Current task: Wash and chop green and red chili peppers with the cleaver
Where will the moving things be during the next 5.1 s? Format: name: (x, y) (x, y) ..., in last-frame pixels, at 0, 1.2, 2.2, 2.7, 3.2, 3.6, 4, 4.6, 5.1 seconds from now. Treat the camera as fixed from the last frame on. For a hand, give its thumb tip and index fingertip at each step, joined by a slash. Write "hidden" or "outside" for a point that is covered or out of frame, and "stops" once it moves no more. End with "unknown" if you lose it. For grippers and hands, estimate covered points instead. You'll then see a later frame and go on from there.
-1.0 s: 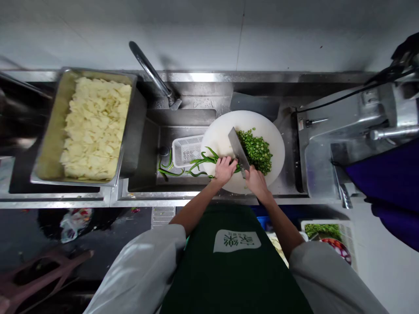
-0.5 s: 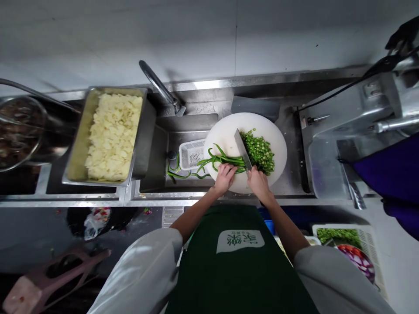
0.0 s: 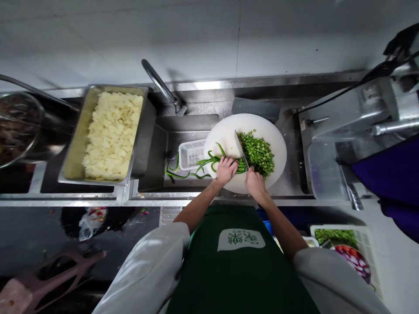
steel cleaver: (243, 153) (239, 149) (236, 151) (237, 154) (233, 151) (228, 153) (229, 153) (244, 158) (239, 156)
bunch of long green chili peppers: (227, 162) (221, 162) (217, 160) (220, 162) (218, 162) (212, 160) (214, 167) (231, 166) (226, 164)
left hand: (237, 165)/(238, 163) (239, 166)/(241, 162) (237, 165)/(238, 162) (232, 166)/(233, 162) (232, 166)/(234, 162) (228, 166)/(227, 166) (227, 175)/(228, 161) (232, 172)/(232, 164) (215, 156)/(221, 153)
right hand: (250, 175)/(250, 172) (247, 173)/(248, 173) (242, 172)/(242, 173) (242, 178)/(243, 175) (242, 177)/(242, 173) (236, 177)/(235, 174) (231, 175)/(231, 171) (247, 183)/(245, 176) (246, 178)/(246, 176)

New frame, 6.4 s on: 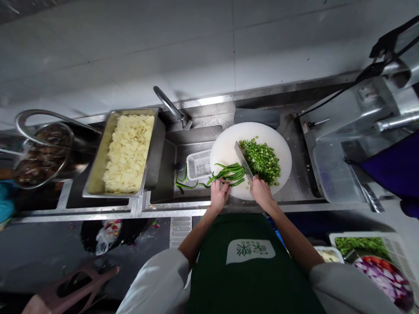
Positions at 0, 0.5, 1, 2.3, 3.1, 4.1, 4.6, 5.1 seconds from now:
steel cleaver: (244, 162) (242, 164) (243, 165) (238, 159) (237, 157) (240, 159) stops
left hand: (230, 187)/(230, 184) (236, 173)/(238, 170) (236, 171)/(238, 168) (237, 173)/(240, 170) (236, 173)/(239, 170) (227, 176)/(233, 169) (226, 186)/(225, 186) (238, 178)/(237, 177)

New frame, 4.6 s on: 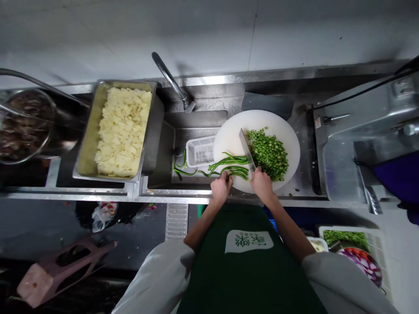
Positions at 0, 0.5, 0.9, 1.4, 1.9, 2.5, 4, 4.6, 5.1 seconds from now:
left hand: (229, 178)/(227, 178) (242, 171)/(241, 170) (240, 164)/(241, 160) (241, 166)/(243, 162) (243, 175)/(244, 172) (240, 164)/(243, 160) (242, 166)/(244, 161) (244, 164)/(245, 160) (239, 165)/(240, 161)
right hand: (254, 174)/(256, 173) (255, 175)/(256, 174) (255, 178)/(255, 176) (253, 175)/(254, 175) (255, 171)/(256, 171) (251, 182)/(251, 179) (250, 176)/(251, 176) (252, 172)/(254, 172) (251, 177)/(251, 176)

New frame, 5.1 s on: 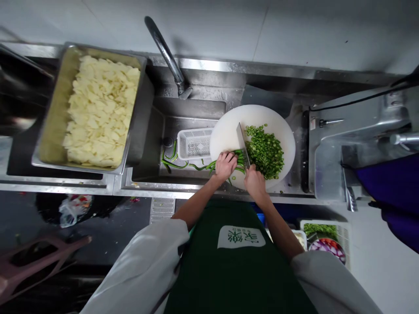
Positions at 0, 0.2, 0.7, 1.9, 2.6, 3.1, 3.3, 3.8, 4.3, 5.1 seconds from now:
left hand: (237, 161)/(238, 157) (238, 162)/(239, 158) (237, 163)/(239, 160) (237, 163)/(239, 159) (236, 162)/(237, 158) (237, 161)/(237, 160) (237, 163)/(238, 162) (235, 165)/(234, 165) (233, 170)/(235, 165) (237, 166)/(239, 163)
right hand: (248, 173)/(249, 172) (247, 174)/(248, 171) (246, 168)/(247, 167) (243, 175)/(245, 172) (242, 170)/(242, 169) (246, 170)/(246, 169) (246, 173)/(246, 171) (240, 172)/(240, 171) (250, 171)/(249, 169) (250, 174)/(250, 173)

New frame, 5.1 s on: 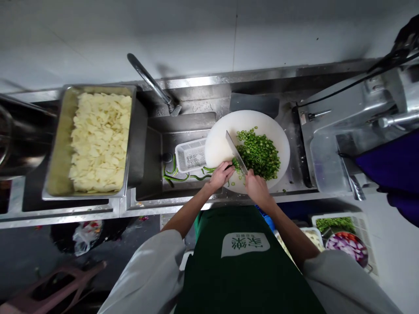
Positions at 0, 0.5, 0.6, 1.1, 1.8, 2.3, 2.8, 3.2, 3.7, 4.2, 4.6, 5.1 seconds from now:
steel cleaver: (237, 154) (233, 150) (233, 151) (232, 154) (229, 151) (231, 153) (227, 153) (236, 152) (231, 152) (228, 152) stops
right hand: (247, 177)/(248, 176) (242, 173)/(243, 171) (243, 175)/(244, 172) (242, 178)/(242, 174) (239, 175)/(240, 174) (240, 177)/(241, 175) (238, 176)/(240, 175) (246, 176)/(248, 175) (242, 175)/(244, 174) (239, 174)/(241, 172) stops

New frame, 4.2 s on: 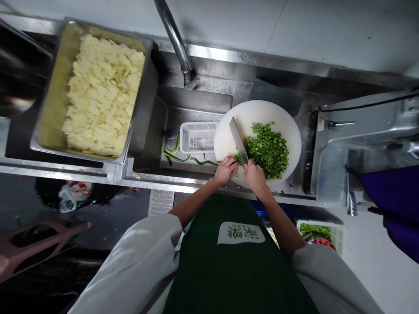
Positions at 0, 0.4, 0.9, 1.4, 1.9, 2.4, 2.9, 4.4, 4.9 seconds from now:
steel cleaver: (240, 142) (240, 142) (238, 142) (235, 143) (232, 144) (237, 144) (233, 146) (230, 152) (250, 154)
bunch of long green chili peppers: (235, 160) (236, 161) (234, 160) (233, 159) (231, 160) (235, 161) (233, 161) (226, 164) hidden
left hand: (238, 167)/(240, 166) (239, 166)/(241, 166) (238, 166)/(239, 165) (237, 166)/(240, 165) (233, 167)/(235, 166) (235, 166)/(237, 164) (233, 167)/(236, 165) (226, 169)/(228, 167) (185, 147)/(184, 148)
right hand: (247, 167)/(248, 166) (247, 166)/(248, 165) (247, 167)/(248, 166) (244, 167)/(245, 166) (242, 170)/(243, 169) (246, 168)/(247, 166) (243, 170)/(244, 168) (241, 172)/(243, 172) (253, 170)/(257, 173)

